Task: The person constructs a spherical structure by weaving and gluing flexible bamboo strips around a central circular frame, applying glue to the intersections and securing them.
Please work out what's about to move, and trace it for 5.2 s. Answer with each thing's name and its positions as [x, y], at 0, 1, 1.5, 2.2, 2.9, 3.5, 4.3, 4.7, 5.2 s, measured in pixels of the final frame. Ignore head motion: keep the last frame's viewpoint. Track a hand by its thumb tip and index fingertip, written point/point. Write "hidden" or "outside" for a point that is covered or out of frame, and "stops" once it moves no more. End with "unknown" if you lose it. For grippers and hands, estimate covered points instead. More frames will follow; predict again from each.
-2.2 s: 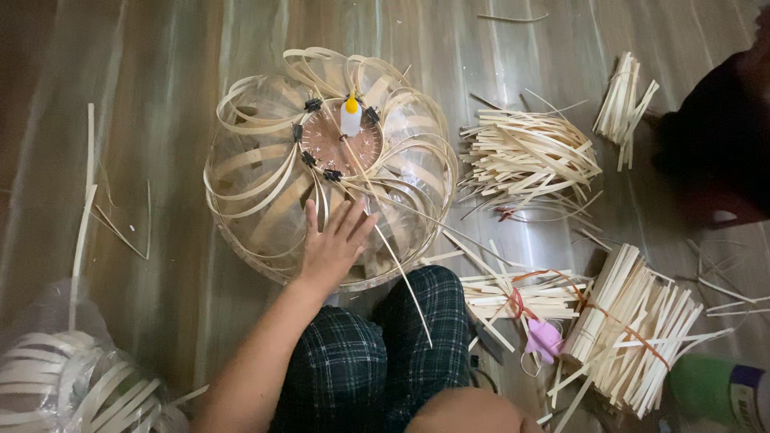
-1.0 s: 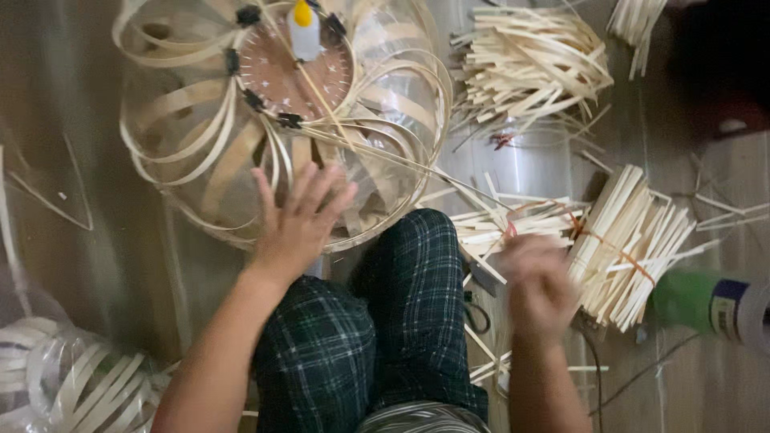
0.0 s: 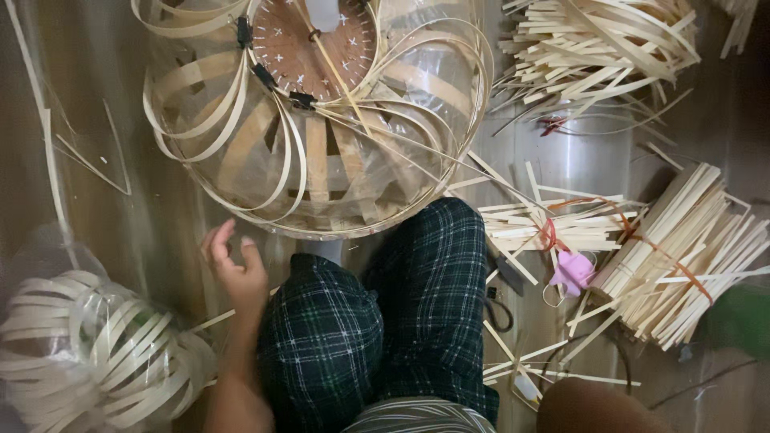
round woven bamboo frame: [315, 84] [326, 77] [352, 70] [345, 73] [348, 68] [358, 70] [357, 72] [348, 72] [339, 75]
knife with wooden handle: [510, 277] [510, 277] [510, 277] [510, 277] [538, 262] [407, 247] [390, 232] [346, 240] [260, 241]
left hand: [248, 240]/[232, 221] [279, 232]/[272, 211] [297, 227]/[298, 217] [303, 230]/[313, 211] [301, 228]/[308, 210] [302, 227]/[318, 204] [300, 228]/[319, 204] [299, 234]/[311, 204] [305, 230]/[308, 209]
right hand: [558, 265]/[554, 253] [507, 256]/[514, 240] [521, 209]/[535, 183] [519, 234]/[517, 220] [522, 255]/[540, 252] [388, 260]/[392, 236] [369, 238]/[373, 215] [319, 242]/[326, 217] [434, 207]/[439, 171]

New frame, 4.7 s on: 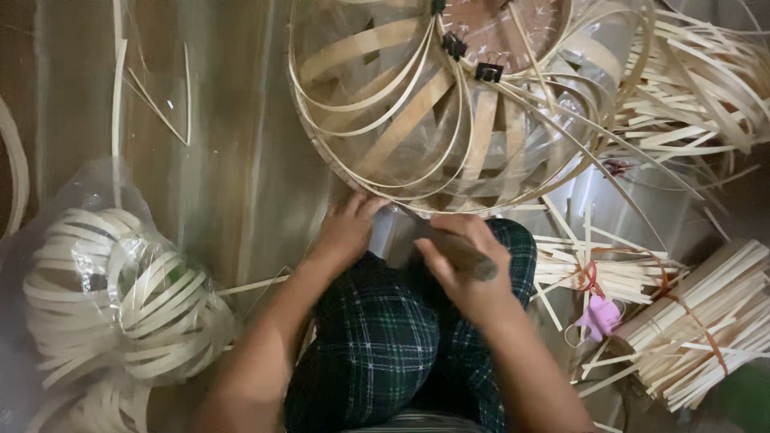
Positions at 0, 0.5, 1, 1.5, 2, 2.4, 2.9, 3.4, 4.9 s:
knife with wooden handle: [448, 245] [390, 235] [364, 218] [364, 217] [366, 213] [370, 214] [359, 266] [399, 279] [401, 236]
long thin bamboo strip: [592, 159] [592, 159] [532, 203] [539, 158] [532, 155] [529, 154] [527, 152] [541, 161] [541, 161]
long thin bamboo strip: [608, 135] [608, 135] [608, 135] [608, 135] [608, 135] [608, 135] [608, 135] [608, 135] [534, 151]
left hand: [371, 221]/[390, 194] [443, 234]/[452, 214] [405, 201]/[412, 184] [402, 196]/[407, 176] [403, 192]/[407, 172] [407, 194]/[412, 174] [439, 264]/[445, 250] [460, 275]/[464, 270] [448, 224]/[450, 214]
right hand: [424, 242]/[439, 220] [536, 231]/[560, 199] [496, 285]/[493, 260] [462, 231]/[465, 229] [452, 229]/[453, 222] [452, 228]/[452, 222] [457, 228]/[455, 215] [609, 231]/[649, 212] [461, 219]/[461, 216]

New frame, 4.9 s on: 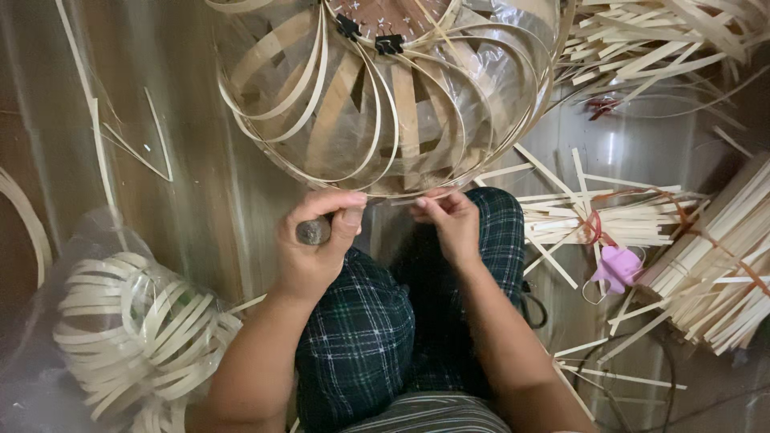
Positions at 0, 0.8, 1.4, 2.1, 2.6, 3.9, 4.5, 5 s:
round woven bamboo frame: [387, 54] [387, 54] [394, 31] [378, 45] [376, 54] [376, 54] [362, 54] [369, 59]
knife with wooden handle: [314, 231] [384, 253] [577, 185] [390, 229] [550, 239] hidden hidden hidden
long thin bamboo strip: [484, 114] [483, 112] [482, 133] hidden hidden hidden hidden hidden
flat bamboo strip: hidden hidden hidden hidden hidden [508, 182] [510, 146] [461, 152]
left hand: [360, 210]/[359, 199] [424, 264]/[431, 232] [338, 195]/[318, 155] [285, 127]/[218, 84] [285, 151]/[218, 123] [285, 163]/[221, 133] [285, 162]/[218, 132] [249, 185]/[249, 174]
right hand: [425, 199]/[426, 196] [419, 204]/[425, 199] [550, 167]/[551, 160] [396, 254]/[387, 215] [535, 251]/[547, 249] [528, 176]/[528, 172] [524, 195]/[528, 183] [468, 174]/[475, 170]

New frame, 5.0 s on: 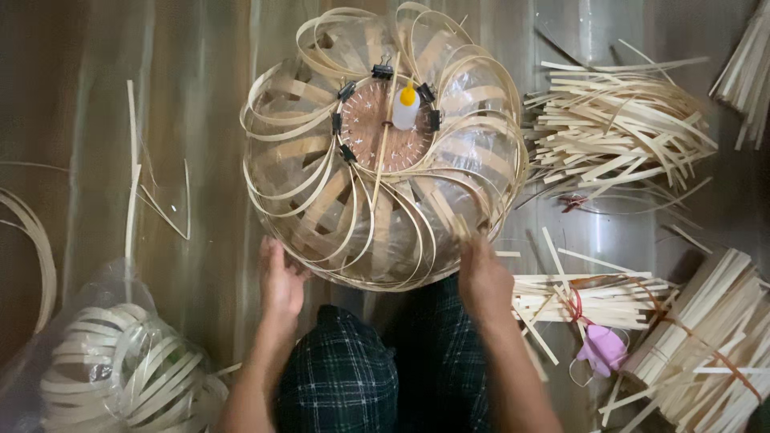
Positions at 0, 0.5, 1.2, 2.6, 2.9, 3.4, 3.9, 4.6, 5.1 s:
flat bamboo strip: [457, 226] [421, 266] hidden hidden hidden hidden hidden hidden hidden
pale flat bamboo strip: hidden hidden hidden [449, 292] [439, 308] [436, 295] [391, 251] [377, 264] [378, 248]
left hand: [271, 245]/[270, 236] [258, 226]/[231, 209] [367, 261]/[373, 244] [430, 283]/[441, 262] [425, 279]/[428, 271] [386, 251]/[389, 237] [302, 225]/[301, 217] [324, 247]/[323, 237] [298, 235]/[298, 227]
right hand: [463, 245]/[469, 242] [427, 288]/[431, 267] [531, 316]/[531, 318] [485, 322]/[482, 315] [453, 328]/[450, 309] [489, 271]/[483, 274] unknown

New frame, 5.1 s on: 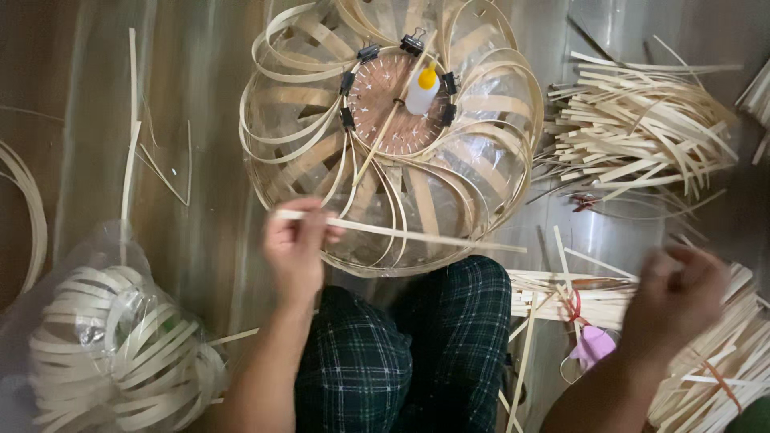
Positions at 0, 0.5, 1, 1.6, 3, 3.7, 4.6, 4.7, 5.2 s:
pale flat bamboo strip: [403, 233] [463, 250] [445, 227] [439, 226] [415, 166] [413, 162] [490, 240] stops
left hand: [321, 211]/[321, 202] [388, 222]/[383, 189] [411, 228]/[408, 185] [413, 224]/[412, 178] [409, 218]/[410, 175] [413, 221]/[409, 174] [426, 233]/[422, 184] [427, 234]/[424, 185] [422, 228]/[420, 181]
right hand: [639, 258]/[649, 248] [465, 244]/[461, 218] [443, 215]/[440, 197] [443, 216]/[433, 191] [421, 178]/[416, 166] [422, 174]/[415, 163] [574, 271]/[575, 270] [549, 284]/[547, 277] [559, 280]/[556, 276]

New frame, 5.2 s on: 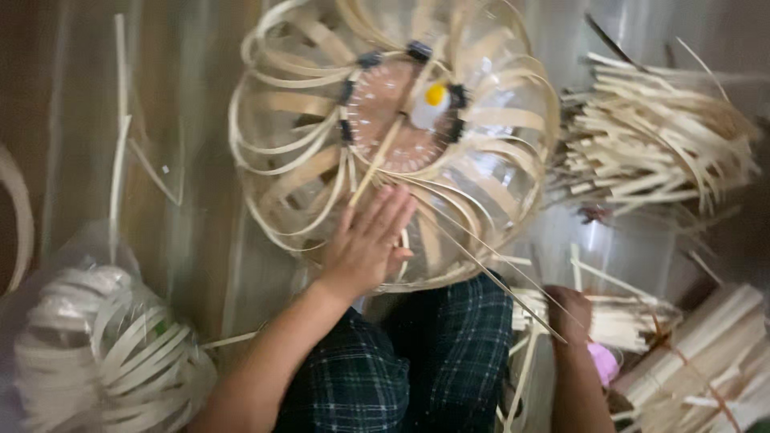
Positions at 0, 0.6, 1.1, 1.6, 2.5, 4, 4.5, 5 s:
pale flat bamboo strip: [487, 271] [452, 246] [447, 239] [449, 238] [447, 241] hidden hidden hidden
pale narrow bamboo strip: hidden [456, 198] [481, 215] [474, 218] [465, 231] [434, 200] [434, 191] [430, 190]
left hand: [411, 249]/[411, 199] [416, 251]/[413, 198] [412, 247]/[411, 195] [414, 246]/[413, 194] [425, 245]/[414, 191] [426, 239]/[410, 186] stops
right hand: [552, 293]/[549, 288] [507, 238]/[508, 224] [496, 224]/[496, 216] [485, 223]/[484, 216] [465, 198]/[465, 181] [428, 212]/[427, 206] [438, 205]/[438, 204] [434, 204]/[434, 203]

